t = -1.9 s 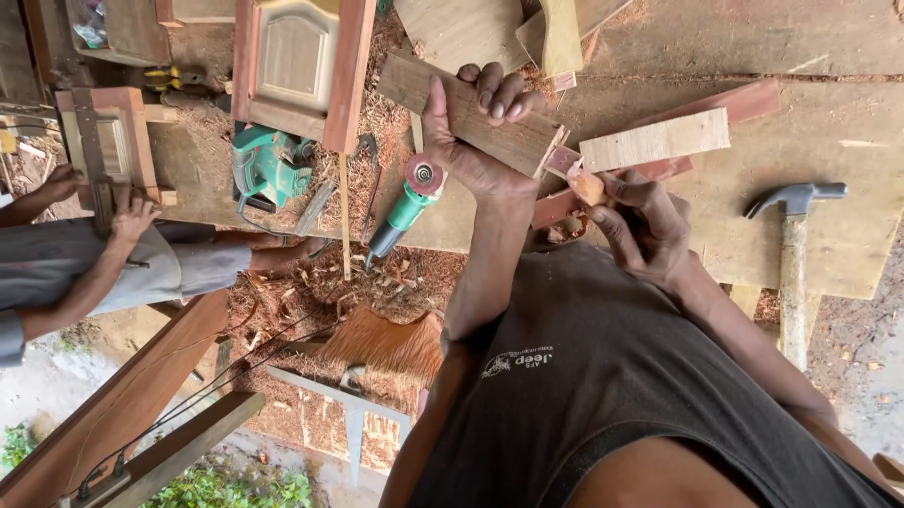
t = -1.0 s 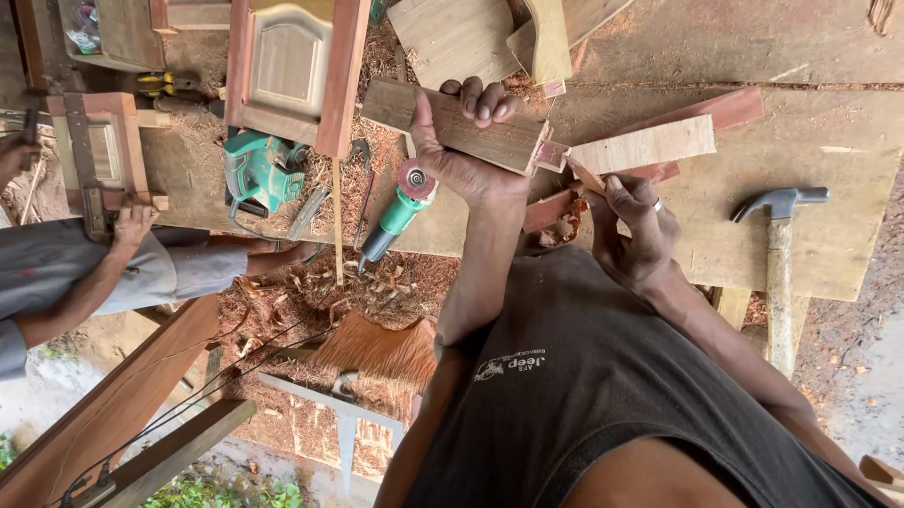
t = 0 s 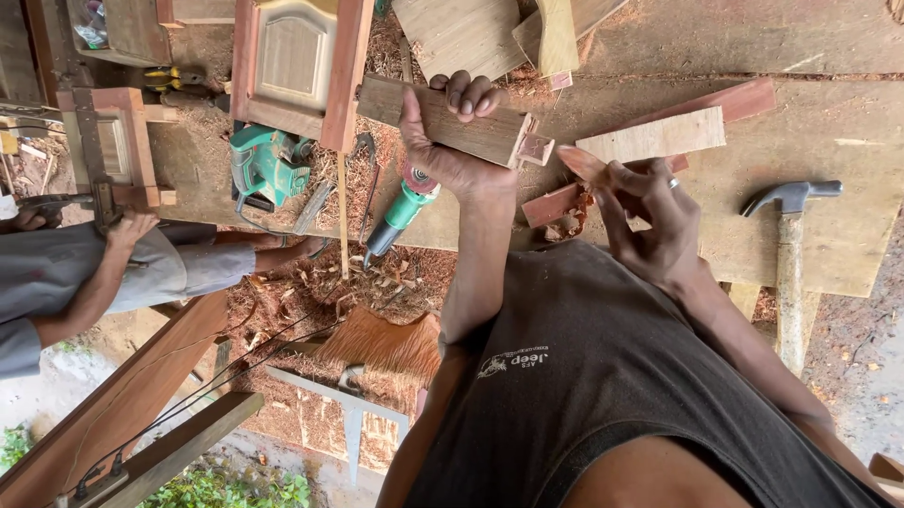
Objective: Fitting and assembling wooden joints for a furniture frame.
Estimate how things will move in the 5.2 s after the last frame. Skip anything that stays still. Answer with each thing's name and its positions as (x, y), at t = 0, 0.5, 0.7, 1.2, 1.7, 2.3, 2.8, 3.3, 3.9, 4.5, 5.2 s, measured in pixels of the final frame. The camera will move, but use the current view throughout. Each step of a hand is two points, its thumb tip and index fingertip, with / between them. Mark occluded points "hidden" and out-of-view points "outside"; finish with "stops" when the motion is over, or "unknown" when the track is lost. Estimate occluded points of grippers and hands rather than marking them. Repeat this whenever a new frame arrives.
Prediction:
brown wooden rail with tenons: (445, 121) (476, 113) (474, 111) (460, 107) (470, 120) (523, 123) (553, 142) (528, 161) stops
thin pointed wooden stick: (588, 167) (583, 171) (588, 174) (629, 164) hidden hidden (709, 52) hidden hidden hidden hidden
reddish grooved stile with mortises: (582, 193) (582, 193) (582, 193) (582, 193) (582, 193) (582, 193) (582, 193) (582, 193) (769, 227) (730, 255) (848, 353)
curved yellowish wooden rail: (557, 35) (557, 35) (557, 35) (557, 35) (557, 35) (557, 35) (557, 35) (777, 177) (878, 332) (830, 300) (836, 294)
left hand: (414, 95)/(443, 103) (444, 79)/(471, 87) (443, 82)/(474, 101) (428, 78)/(459, 80) (451, 125)/(472, 95) (527, 155)/(506, 119) (556, 155)/(549, 122) (635, 167)/(638, 126) (596, 201)/(603, 166) (553, 222)/(565, 201) (610, 234)/(613, 219)
right hand: (600, 193)/(617, 178) (599, 177)/(598, 191) (600, 182)/(598, 201) (636, 186)/(634, 166) (673, 106)/(666, 83) unknown

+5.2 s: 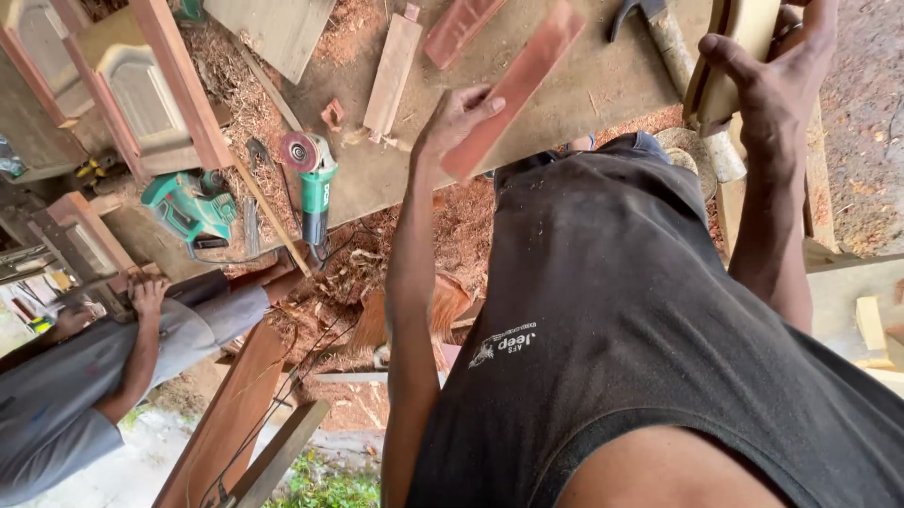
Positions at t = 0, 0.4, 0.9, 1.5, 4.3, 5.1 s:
reddish grooved stile with mortises: (513, 89) (533, 92) (520, 79) (515, 87) (489, 93) (489, 93)
curved yellowish wooden rail: (737, 49) (783, 76) (727, 80) (686, 79) (544, 28) (550, 34)
claw hammer: (678, 63) (678, 63) (678, 63) (678, 63) hidden (665, 36)
left hand: (499, 107)/(500, 90) (515, 104)/(517, 129) (482, 117)/(471, 82) (455, 114)/(456, 107) (549, 46)/(526, 12) (549, 70)/(535, 41)
right hand: (703, 44)/outside (758, 54)/(834, 15) (695, 63)/(796, 3) (642, 73)/(703, 21) unknown

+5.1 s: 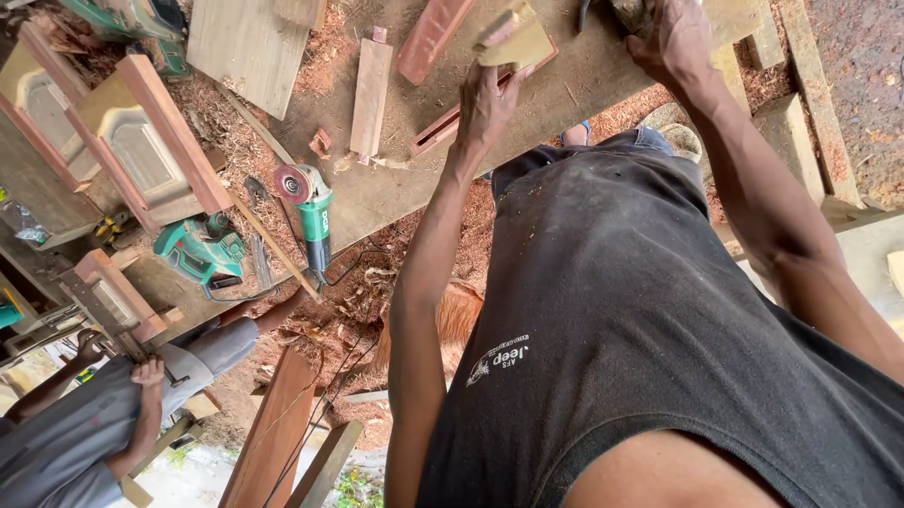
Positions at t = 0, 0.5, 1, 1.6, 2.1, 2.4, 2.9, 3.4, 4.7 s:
curved yellowish wooden rail: (514, 38) (531, 71) (523, 85) (508, 49) (508, 49) (508, 49) (508, 49) (508, 49) hidden
claw hammer: (636, 20) (702, 32) (592, 84) outside (603, 20) (608, 31) (615, 50) (593, 56) hidden
arched raised wooden panel: (247, 49) (247, 49) (247, 49) (247, 49) (247, 49) (247, 49) (98, 37) (201, 140) (271, 140)
left hand: (521, 73)/(502, 47) (541, 86)/(522, 60) (530, 92)/(524, 68) (525, 91)/(495, 62) (351, 96)/(328, 84) (295, 84)/(260, 44) (140, 53)/(136, 36) (162, 85)/(156, 69) (325, 168)/(323, 161)
right hand: (631, 30)/(659, 20) (664, 11)/(684, 45) (607, 92)/(571, 67) outside (598, 16)/outside (600, 43)/(611, 17) (591, 71)/(619, 32) (403, 153)/(419, 122) (479, 131)/(471, 84)

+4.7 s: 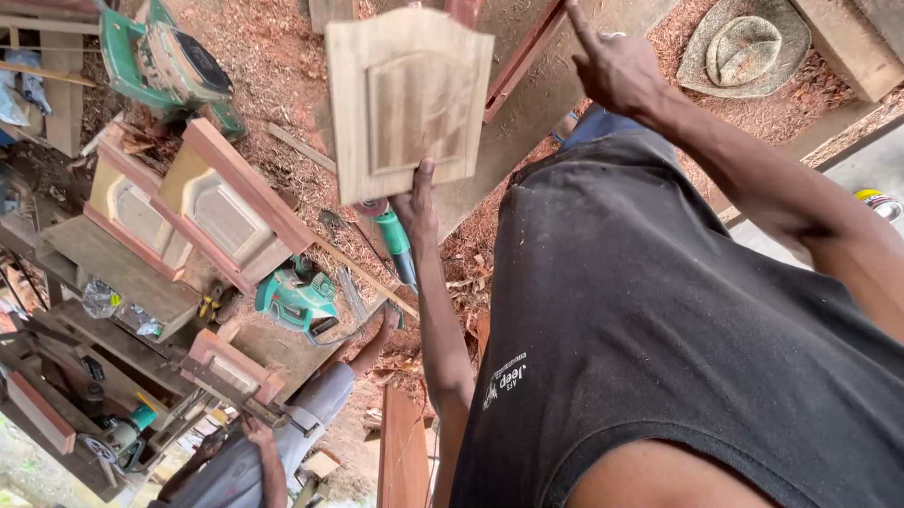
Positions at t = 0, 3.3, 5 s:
reddish grooved stile with mortises: (524, 59) hidden (579, 121)
arched raised wooden panel: (410, 106) (439, 88) (586, 87)
left hand: (428, 160)/(420, 158) (530, 90)/(523, 69) (606, 157)/(595, 164)
right hand: (580, 65)/(562, 11) (420, 100)/(455, 49) unknown

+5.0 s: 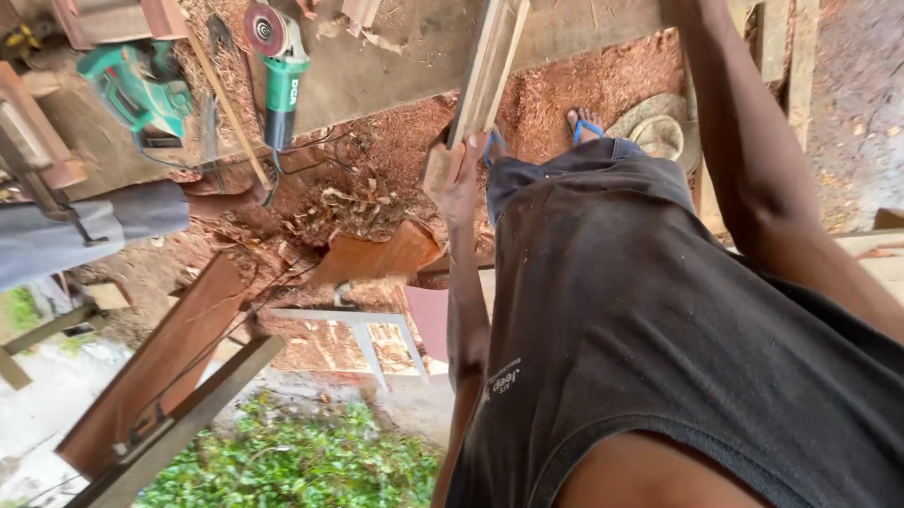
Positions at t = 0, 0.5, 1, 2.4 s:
reddish grooved stile with mortises: (469, 92) (485, 110) hidden (464, 159)
curved yellowish wooden rail: (444, 169) (463, 165) (455, 171) (457, 191)
arched raised wooden panel: (492, 68) (508, 81) (490, 113) (488, 132)
left hand: (471, 137)/(460, 137) (488, 143)/(475, 130) (487, 158)/(483, 153) (482, 170)/(475, 171)

